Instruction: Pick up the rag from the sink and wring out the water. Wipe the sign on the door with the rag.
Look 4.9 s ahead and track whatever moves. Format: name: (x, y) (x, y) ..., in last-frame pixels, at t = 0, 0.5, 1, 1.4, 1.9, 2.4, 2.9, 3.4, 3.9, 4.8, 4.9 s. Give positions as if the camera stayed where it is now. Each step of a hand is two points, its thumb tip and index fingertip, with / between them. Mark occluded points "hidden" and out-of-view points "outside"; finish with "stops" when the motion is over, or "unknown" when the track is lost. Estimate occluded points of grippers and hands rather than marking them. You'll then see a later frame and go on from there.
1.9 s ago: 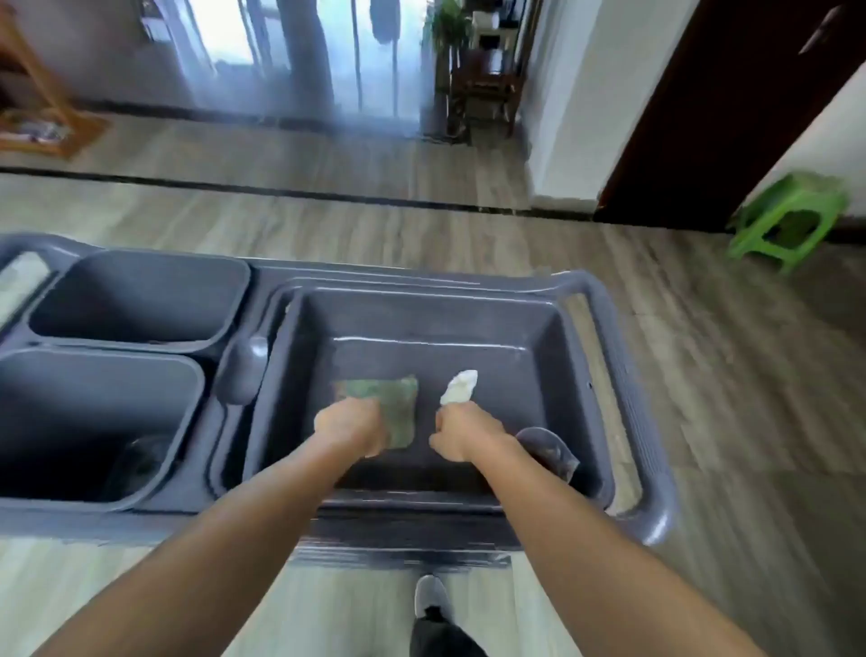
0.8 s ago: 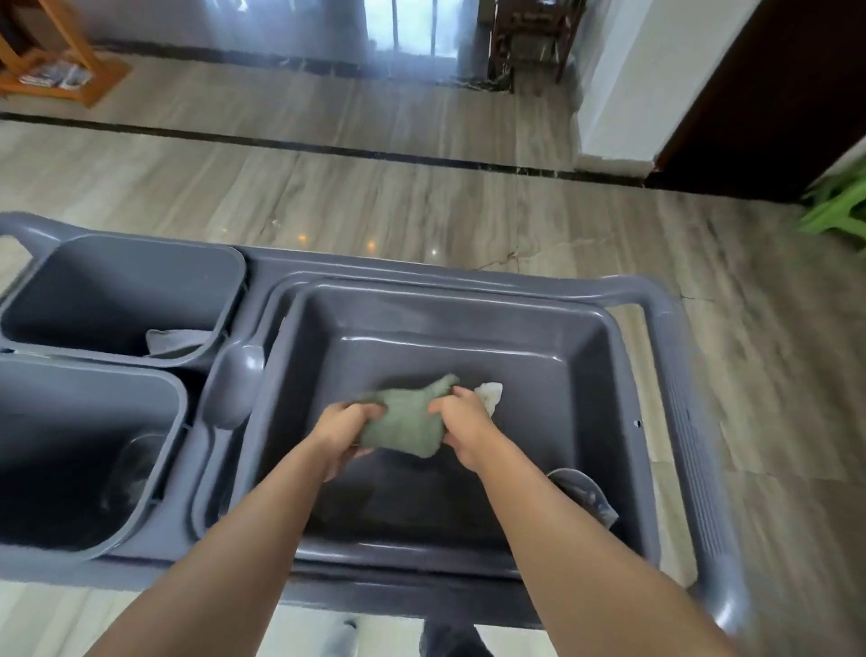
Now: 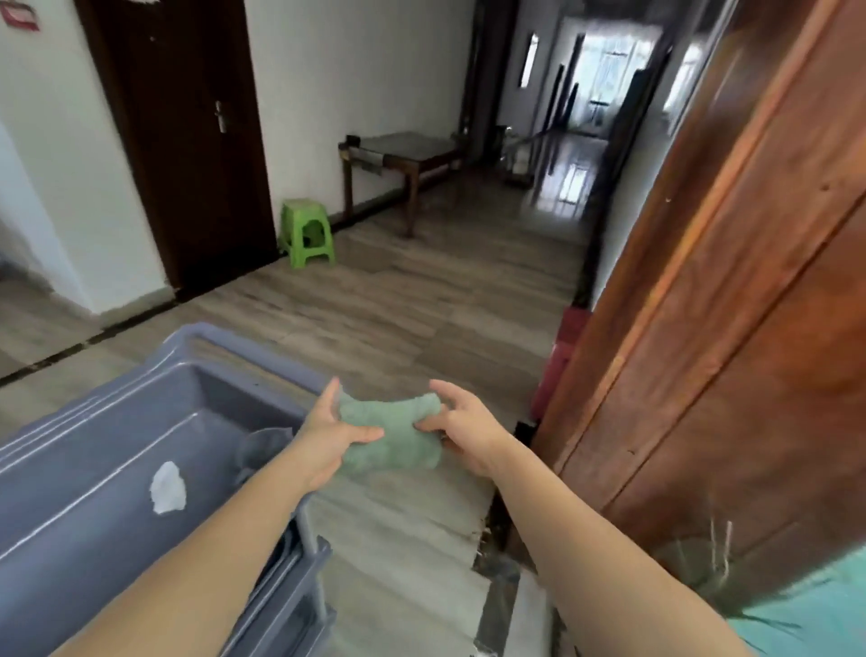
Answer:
green cleaning rag: (392, 433) (783, 413) outside outside outside outside outside outside outside outside outside
left hand: (381, 432)/(340, 378) (745, 403)/(753, 379) outside outside outside outside outside outside outside outside outside
right hand: (416, 431)/(423, 390) (799, 421)/(799, 401) outside outside outside outside outside outside outside outside outside

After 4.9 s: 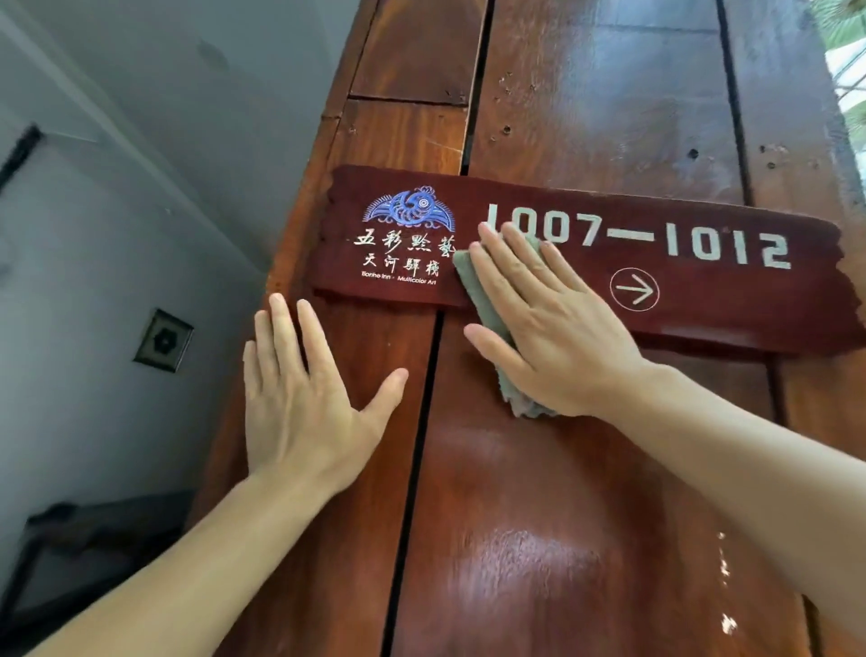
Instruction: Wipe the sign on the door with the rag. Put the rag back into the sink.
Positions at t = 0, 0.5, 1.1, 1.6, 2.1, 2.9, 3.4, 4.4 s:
green cleaning rag: (498, 322) (408, 288) (368, 259) (362, 255) (414, 240) (371, 401) outside hidden
left hand: (396, 369)/(300, 303) (389, 386)/(308, 313) (381, 384)/(309, 319) (380, 392)/(311, 332) (378, 391)/(311, 329) (378, 478)/(338, 403) outside unknown
right hand: (473, 329)/(483, 250) (372, 288)/(383, 215) (338, 245)/(347, 184) (323, 246)/(353, 178) (392, 212)/(443, 160) (385, 425)/(385, 383) outside unknown

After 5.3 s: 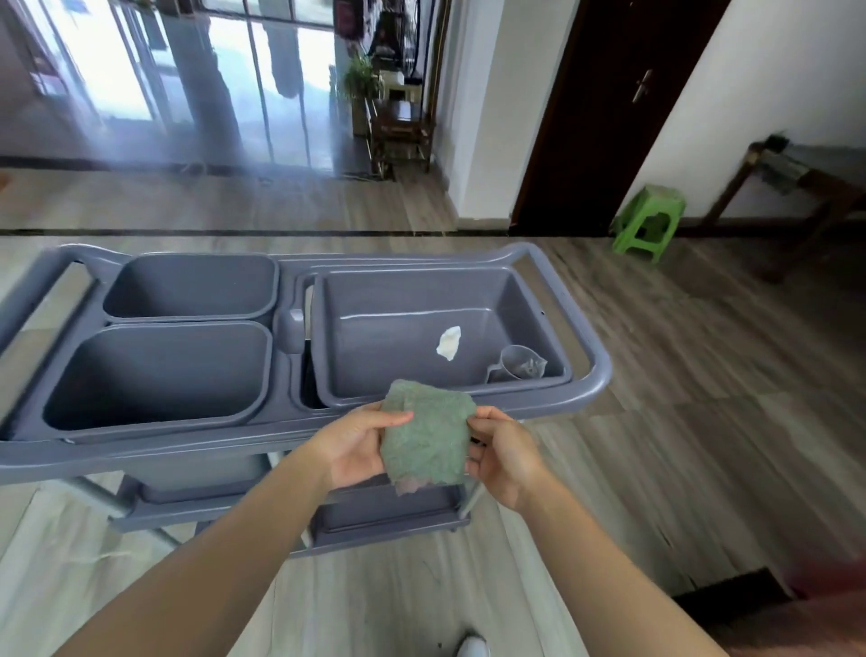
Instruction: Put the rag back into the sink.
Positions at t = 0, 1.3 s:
green cleaning rag: (426, 435) (396, 373)
left hand: (417, 420)/(430, 412) (374, 373)/(370, 366)
right hand: (468, 428)/(457, 420) (416, 366)/(404, 350)

